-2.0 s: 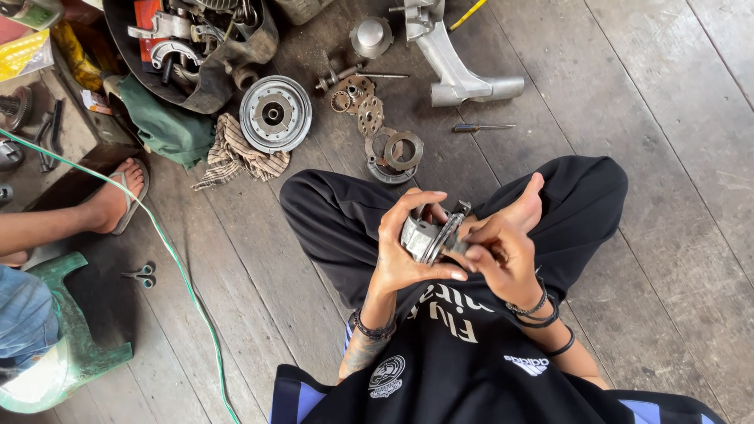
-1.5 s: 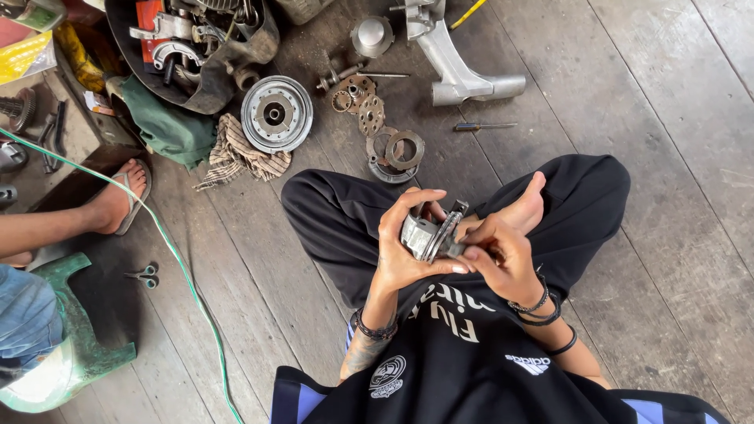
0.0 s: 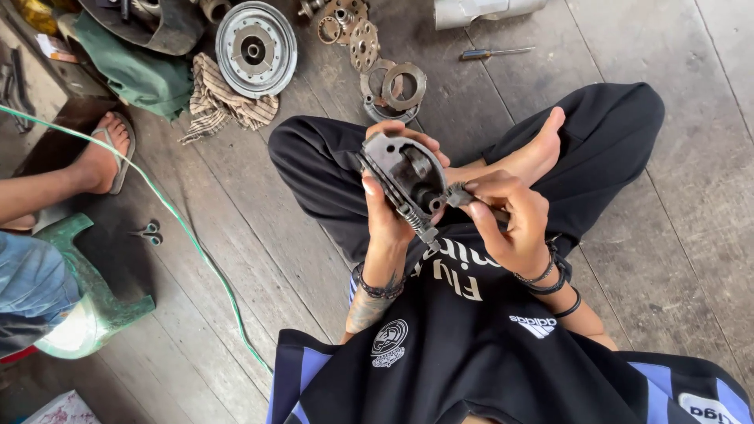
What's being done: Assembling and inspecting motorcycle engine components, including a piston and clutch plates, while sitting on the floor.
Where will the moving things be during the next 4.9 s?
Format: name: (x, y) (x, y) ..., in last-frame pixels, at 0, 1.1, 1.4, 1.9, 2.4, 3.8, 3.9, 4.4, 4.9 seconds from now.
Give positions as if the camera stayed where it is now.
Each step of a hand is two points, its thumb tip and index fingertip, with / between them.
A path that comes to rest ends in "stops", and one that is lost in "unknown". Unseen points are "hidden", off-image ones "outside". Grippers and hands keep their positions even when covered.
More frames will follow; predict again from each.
metal gear selector housing with spring: (403, 179) (433, 183) (416, 190) (401, 174) (441, 168) (384, 160) (383, 153) (396, 153) (399, 150)
small dark wire brush: (469, 201) (482, 190) (530, 154) (584, 155) (598, 163) hidden hidden hidden hidden
left hand: (363, 185)/(401, 127) (477, 201)/(447, 154) (412, 200)/(423, 146) (348, 152)/(400, 114) (392, 124)/(445, 100) (334, 126)/(378, 88) (337, 123)/(379, 86) (348, 139)/(382, 100) (351, 138)/(387, 96)
right hand: (465, 201)/(466, 189) (467, 178)/(482, 192) (524, 153)/(532, 165) (599, 172)/(589, 162) (602, 182)/(620, 148) outside outside outside outside

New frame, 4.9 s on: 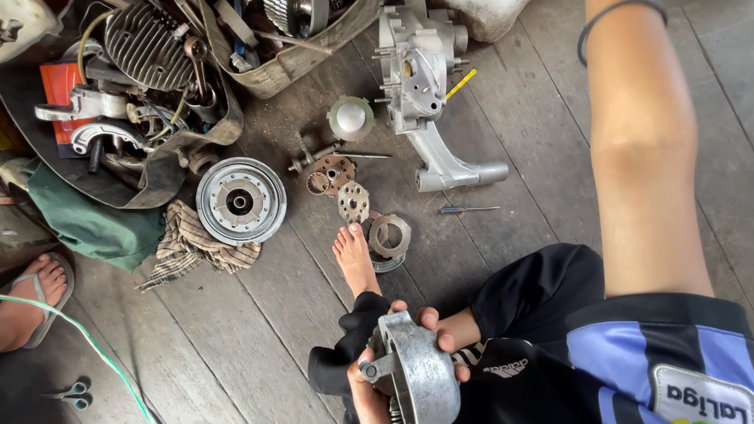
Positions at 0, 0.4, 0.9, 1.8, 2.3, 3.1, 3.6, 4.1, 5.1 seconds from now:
metal gear selector housing with spring: (412, 370) (416, 386) (442, 394) (465, 396) (463, 394) (477, 414) stops
small dark wire brush: hidden (479, 217) (584, 361) outside outside outside outside outside (549, 401)
left hand: (365, 357)/(395, 307) (367, 364)/(398, 311) (408, 371)/(423, 327) (434, 378)/(437, 329) (429, 377)/(441, 325) (455, 399)/(457, 339) (461, 403)/(456, 338) (459, 402)/(456, 337) (449, 391)/(461, 332)
right hand: (484, 66)/(474, 54) (469, 218)/(469, 216) (579, 377)/(578, 353) outside outside outside outside outside (538, 398)/(549, 392)

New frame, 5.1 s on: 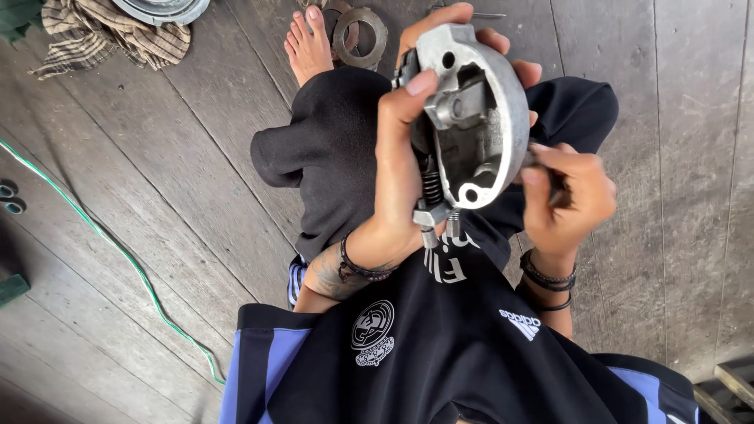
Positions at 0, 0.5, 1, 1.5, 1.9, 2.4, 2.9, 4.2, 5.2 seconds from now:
metal gear selector housing with spring: (468, 120) (451, 106) (443, 101) (487, 129) (500, 101) (458, 109) (458, 111) (523, 117) (498, 124)
small dark wire brush: (536, 167) (493, 200) (507, 170) (556, 187) (530, 176) (499, 195) (491, 185) (538, 189) (542, 184)
left hand: (434, 82)/(465, 7) (442, 87)/(437, 4) (434, 98)/(404, 8) (441, 136)/outside (511, 131)/(510, 6) (446, 111)/(465, 28) (476, 112)/(476, 52) (551, 122)/(544, 60) (519, 118)/(526, 63)
right hand: (525, 163)/(538, 159) (496, 195)/(522, 188) (502, 171)/(518, 166) (544, 203)/(528, 195) (527, 194)/(516, 193) (488, 212)/(500, 184) (497, 186)/(493, 179) (508, 169)/(528, 175) (511, 169)/(527, 175)

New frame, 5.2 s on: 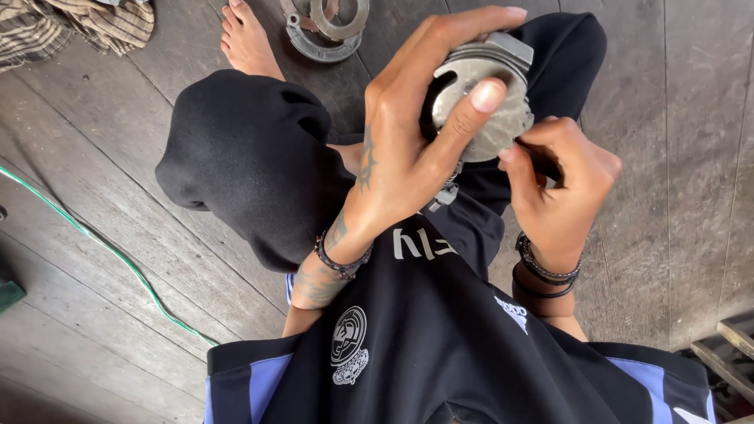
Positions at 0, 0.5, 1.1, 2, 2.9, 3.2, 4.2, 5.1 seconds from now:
metal gear selector housing with spring: (481, 104) (479, 95) (490, 116) outside outside outside outside outside
small dark wire brush: (538, 161) (538, 164) (494, 190) (594, 42) outside outside outside outside
left hand: (505, 94)/(512, 25) (519, 97)/(503, 13) (526, 123)/(533, 43) outside outside outside outside outside
right hand: (504, 146)/(521, 153) (496, 156)/(522, 136) (494, 165)/(477, 169) (566, 75)/(540, 85) (369, 3)/outside outside (388, 10)/outside (403, 13)/(415, 19)

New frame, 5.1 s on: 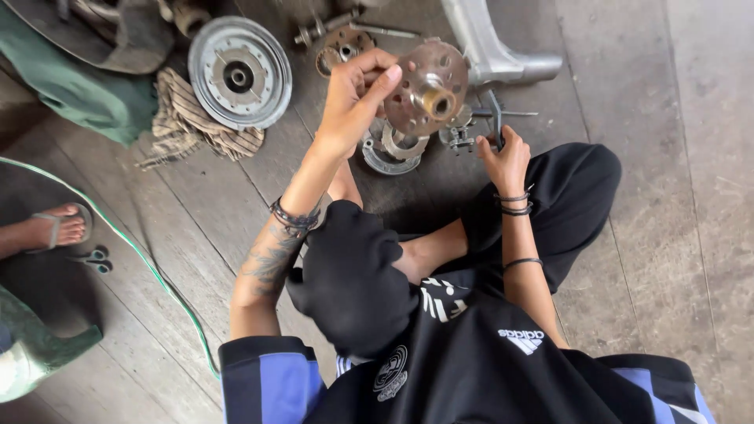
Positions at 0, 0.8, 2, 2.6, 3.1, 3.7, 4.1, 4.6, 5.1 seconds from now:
small dark wire brush: (495, 118) (667, 350) (553, 310) (550, 310) (568, 301) (554, 309) (565, 301) (592, 313) (644, 339)
perforated clutch plate with hub: (426, 90) (603, 221) (573, 279) (596, 318) (597, 317) (586, 315) (595, 308) (610, 294) (685, 375)
left hand: (397, 71)/(403, 78) (581, 207)/(614, 192) (582, 275)/(627, 225) (588, 313)/(636, 275) (592, 303)/(646, 271) (586, 293)/(642, 276) (610, 293)/(654, 262) (649, 279)/(687, 247) (749, 371)/outside
right hand: (478, 139)/(489, 145) (635, 287)/(645, 303) (557, 333)/(575, 306) (561, 331)/(576, 312) (569, 323)/(586, 303) (559, 330)/(579, 308) (563, 323)/(586, 302) (593, 337)/(609, 303) (637, 354)/(666, 330)

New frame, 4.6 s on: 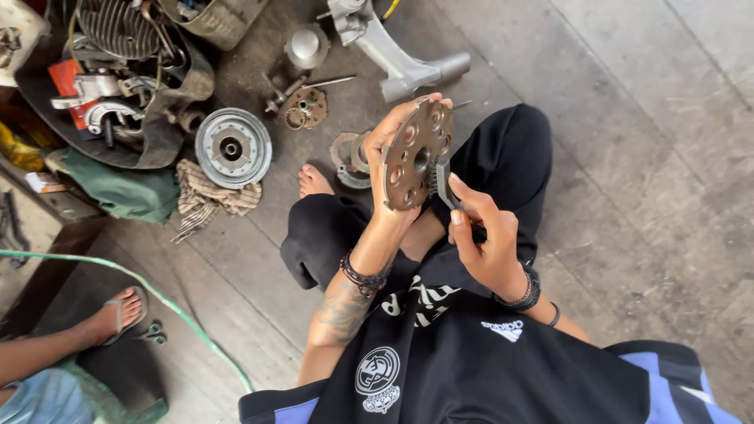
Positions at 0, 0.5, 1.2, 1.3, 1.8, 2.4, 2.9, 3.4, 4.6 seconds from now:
small dark wire brush: (445, 190) (473, 183) (421, 190) (439, 168) (453, 155) (425, 193) (421, 190) (423, 186) (413, 213)
perforated clutch plate with hub: (419, 157) (430, 157) (391, 161) (404, 164) (410, 172) (392, 169) (394, 167) (397, 167) (401, 164)
left hand: (419, 129)/(434, 102) (415, 118)/(463, 102) (380, 128)/(405, 105) (390, 128)/(419, 107) (409, 138)/(431, 113) (383, 135)/(406, 111) (377, 133)/(405, 109) (390, 140)/(404, 117) (394, 144)/(404, 112)
right hand: (460, 210)/(451, 177) (476, 197)/(480, 168) (429, 197)/(427, 178) (440, 183)/(441, 164) (453, 171)/(454, 151) (432, 199)/(431, 182) (428, 202)/(426, 186) (431, 202)/(430, 189) (425, 219)/(421, 210)

